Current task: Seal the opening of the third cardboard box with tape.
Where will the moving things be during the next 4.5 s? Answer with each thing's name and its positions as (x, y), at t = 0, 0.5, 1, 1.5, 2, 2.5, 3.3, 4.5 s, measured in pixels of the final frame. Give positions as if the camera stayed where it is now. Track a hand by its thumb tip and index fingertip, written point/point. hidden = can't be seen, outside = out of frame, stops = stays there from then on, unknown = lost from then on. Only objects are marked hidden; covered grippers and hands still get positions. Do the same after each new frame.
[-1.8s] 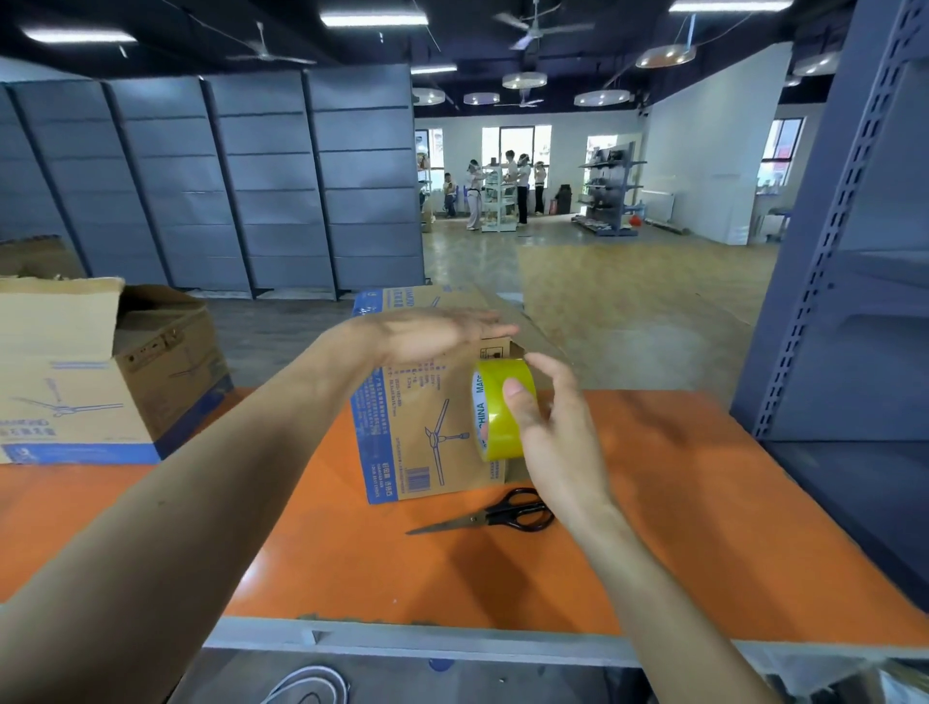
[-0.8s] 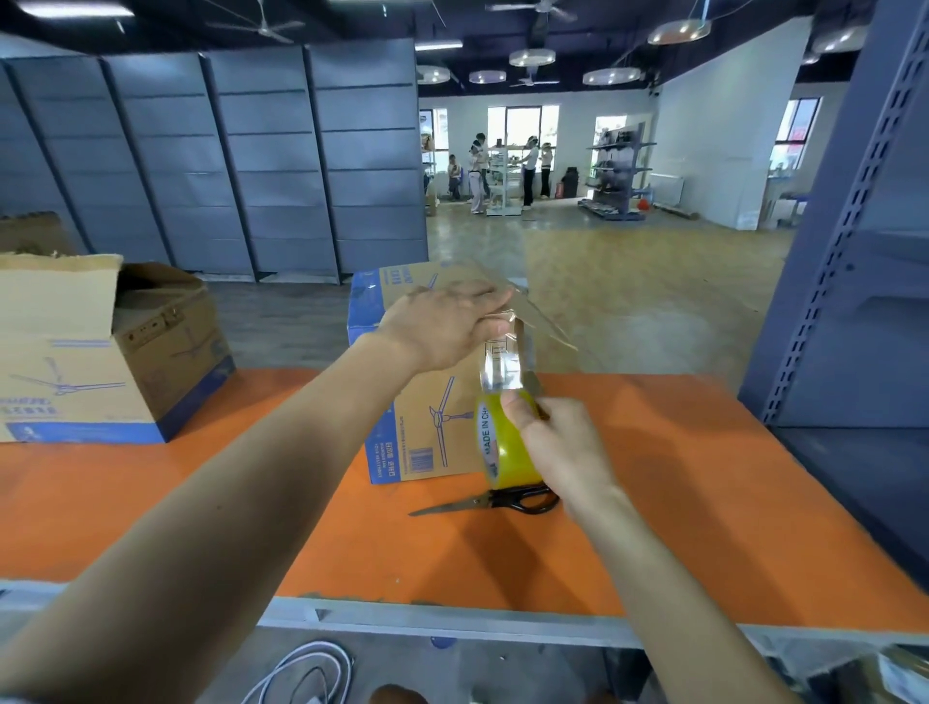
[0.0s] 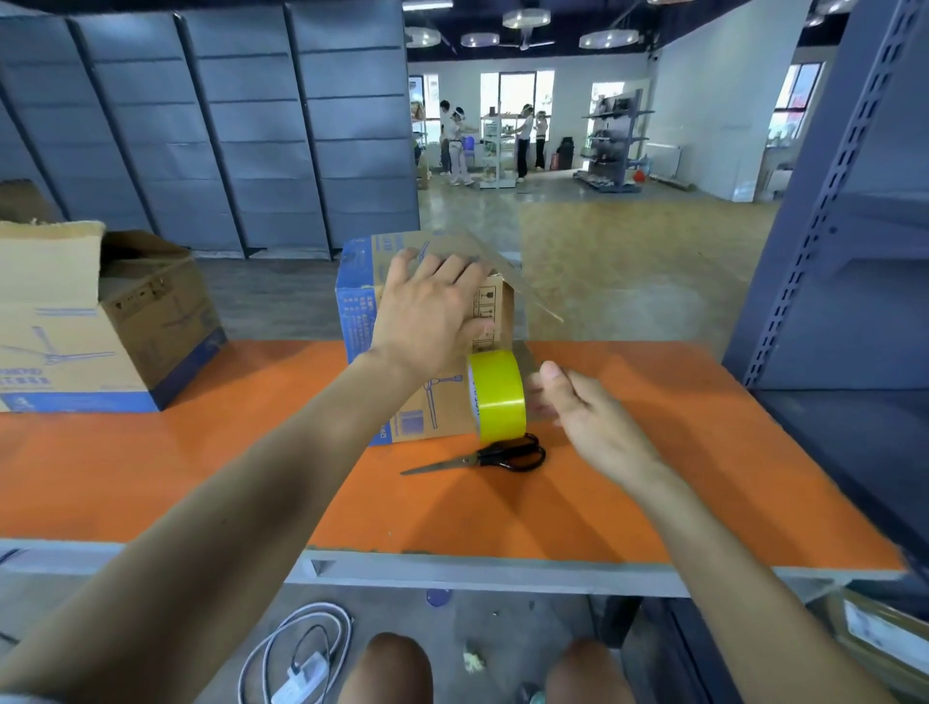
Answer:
black-handled scissors: (482, 457) (490, 456) (566, 456) (605, 346) (603, 326) (594, 327) (610, 353) (554, 443)
left hand: (490, 322)/(479, 266) (468, 316)/(473, 265) (464, 333)/(468, 275) (476, 340)/(471, 265) (457, 345)/(472, 267) (461, 343)/(475, 267) (462, 343)/(476, 268) (471, 337)/(480, 270)
right hand: (535, 362)/(528, 398) (519, 465)/(511, 449) (588, 455)/(585, 455) (633, 355)/(611, 346) (624, 343)/(606, 333) (607, 353)/(597, 338) (633, 368)/(615, 359) (494, 303)/(493, 272)

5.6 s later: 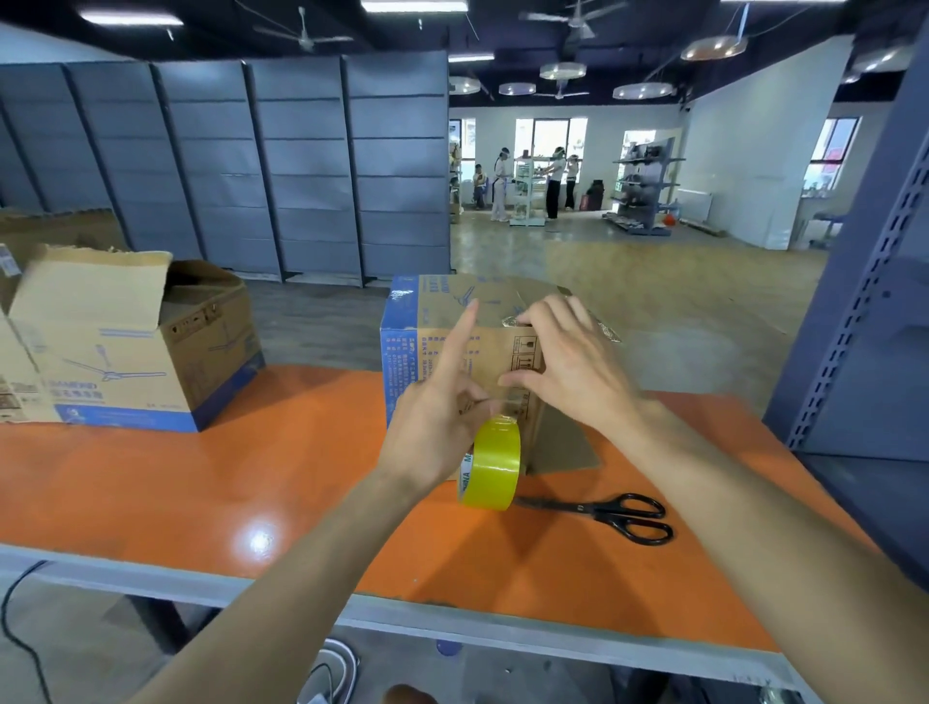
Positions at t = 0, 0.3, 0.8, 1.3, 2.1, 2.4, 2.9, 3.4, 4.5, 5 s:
yellow tape roll: (491, 463) (472, 436) (489, 433) (498, 435) (497, 411) (493, 414) (491, 420) (490, 419) (489, 455) (491, 462)
left hand: (499, 406)/(474, 303) (479, 374)/(469, 349) (483, 343)/(480, 355) (500, 272)/(492, 287) (465, 286)/(476, 291) (486, 293)/(474, 288) (482, 299)/(428, 269) (503, 325)/(510, 314) (493, 337)/(498, 312) (471, 386)/(491, 347)
right hand: (499, 375)/(524, 324) (504, 347)/(505, 307) (510, 386)/(511, 355) (501, 369)/(508, 376) (490, 356)/(503, 343) (495, 364)/(502, 349) (498, 375)/(507, 355) (499, 378)/(502, 360) (482, 416)/(497, 401) (601, 488)/(560, 466)

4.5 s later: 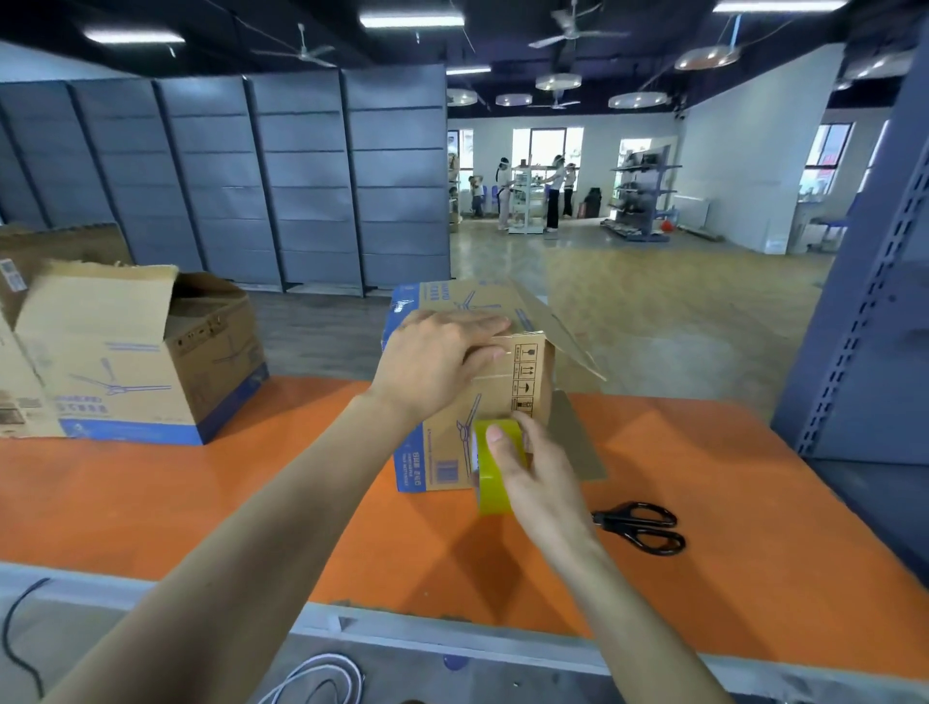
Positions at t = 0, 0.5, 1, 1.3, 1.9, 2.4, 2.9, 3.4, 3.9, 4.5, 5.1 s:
yellow tape roll: (498, 466) (501, 473) (502, 471) (503, 474) (497, 470) (487, 471) (490, 471) (487, 473) (481, 470) (460, 487) (428, 460)
black-handled scissors: (610, 521) (610, 521) (615, 532) (629, 498) (609, 404) (614, 437) (592, 541) stops
left hand: (500, 346)/(504, 322) (479, 397)/(498, 356) (501, 401)/(486, 408) (496, 388)/(500, 421) (504, 391)/(494, 417) (499, 398)/(493, 416) (500, 399)/(490, 415) (499, 400)/(494, 415) (493, 400)/(486, 411) (473, 419)/(469, 433) (448, 387)/(439, 403)
right hand: (490, 426)/(505, 410) (612, 498)/(569, 475) (659, 542)/(630, 535) (657, 514)/(636, 498) (625, 426)/(603, 410) (644, 447)/(619, 439) (641, 548)/(618, 538) (490, 342)/(479, 318) (484, 385)/(485, 324) (463, 385)/(491, 337) (498, 407)/(493, 381)

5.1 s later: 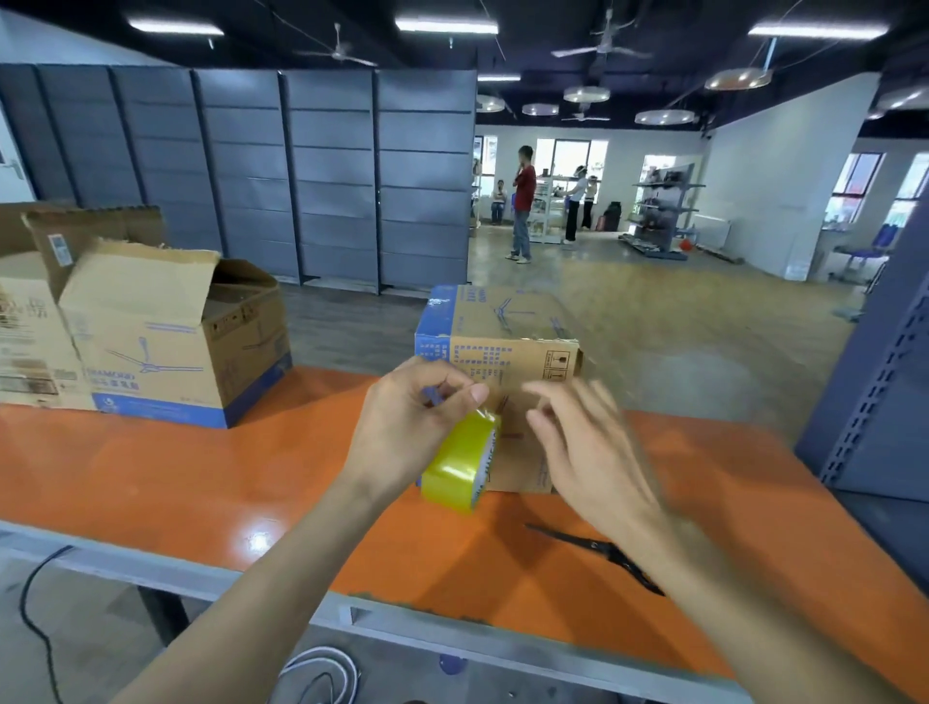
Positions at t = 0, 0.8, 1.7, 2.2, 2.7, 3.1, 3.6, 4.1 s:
yellow tape roll: (462, 459) (499, 461) (475, 419) (480, 426) (485, 419) (472, 469) (478, 458) (482, 466)
left hand: (485, 388)/(476, 403) (522, 310)/(514, 321) (499, 310)/(479, 319) (469, 305)/(492, 307) (493, 330)/(499, 322) (496, 349)/(500, 319) (494, 380)/(508, 309) (469, 416)/(444, 401)
right hand: (534, 412)/(528, 385) (511, 396)/(509, 393) (483, 370)/(500, 351) (485, 383)/(501, 358) (483, 389)/(518, 361) (482, 408)/(493, 398) (472, 427)/(499, 386) (483, 429)/(493, 397)

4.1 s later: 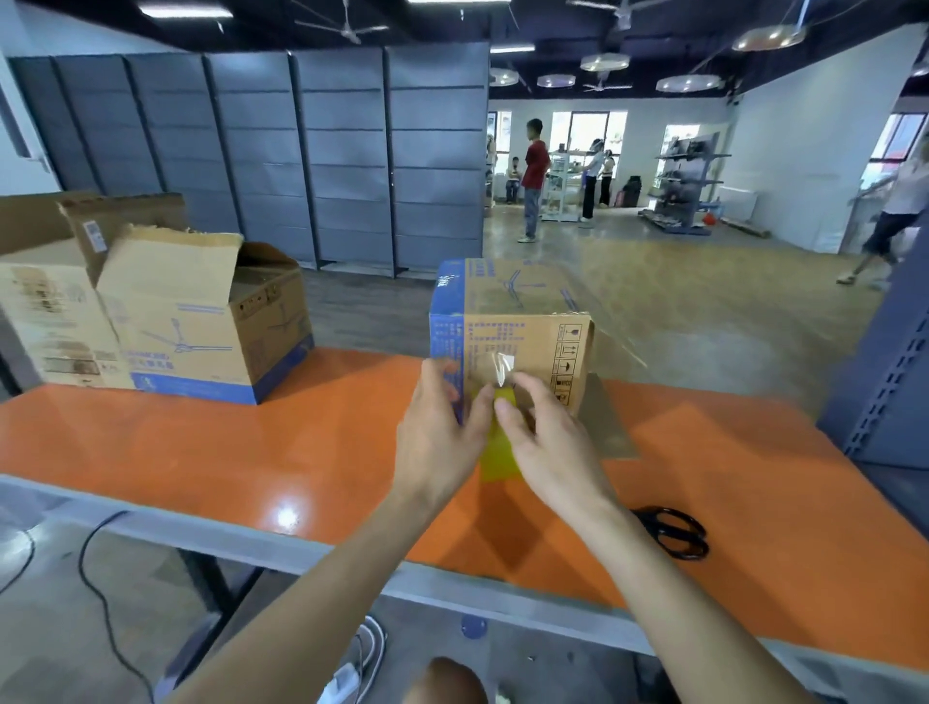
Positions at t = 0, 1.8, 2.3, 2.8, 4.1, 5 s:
yellow tape roll: (501, 435) (497, 429) (494, 429) (493, 430) (447, 438) (481, 408)
black-handled scissors: (644, 523) (592, 377) (613, 488) (593, 490) stops
left hand: (487, 388)/(463, 374) (497, 369)/(489, 394) (495, 369)/(488, 391) (486, 375)/(481, 390) (458, 388)/(459, 389) (473, 329)/(467, 338)
right hand: (501, 400)/(510, 370) (601, 403)/(581, 384) (642, 504)/(623, 489) (526, 337)/(515, 338) (514, 364)/(504, 292) (469, 384)/(515, 335)

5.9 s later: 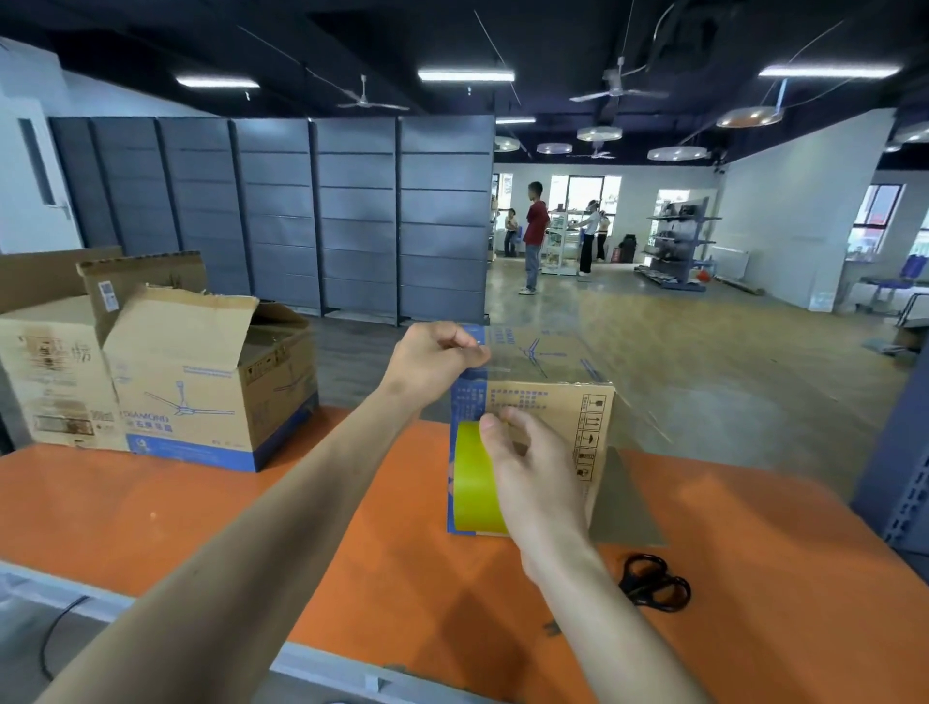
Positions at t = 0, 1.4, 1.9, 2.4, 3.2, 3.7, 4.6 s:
yellow tape roll: (480, 476) (501, 483) (501, 486) (510, 487) (493, 486) (490, 485) (470, 510)
black-handled scissors: (630, 588) (630, 588) (630, 588) (636, 595) (605, 433) (614, 448) (594, 582)
left hand: (491, 353)/(484, 361) (498, 373)/(500, 362) (498, 417)/(483, 353) (489, 425)/(451, 407) (484, 422)/(483, 427) (486, 422)/(484, 428) (474, 449)/(479, 452)
right hand: (478, 404)/(485, 400) (511, 447)/(520, 418) unknown

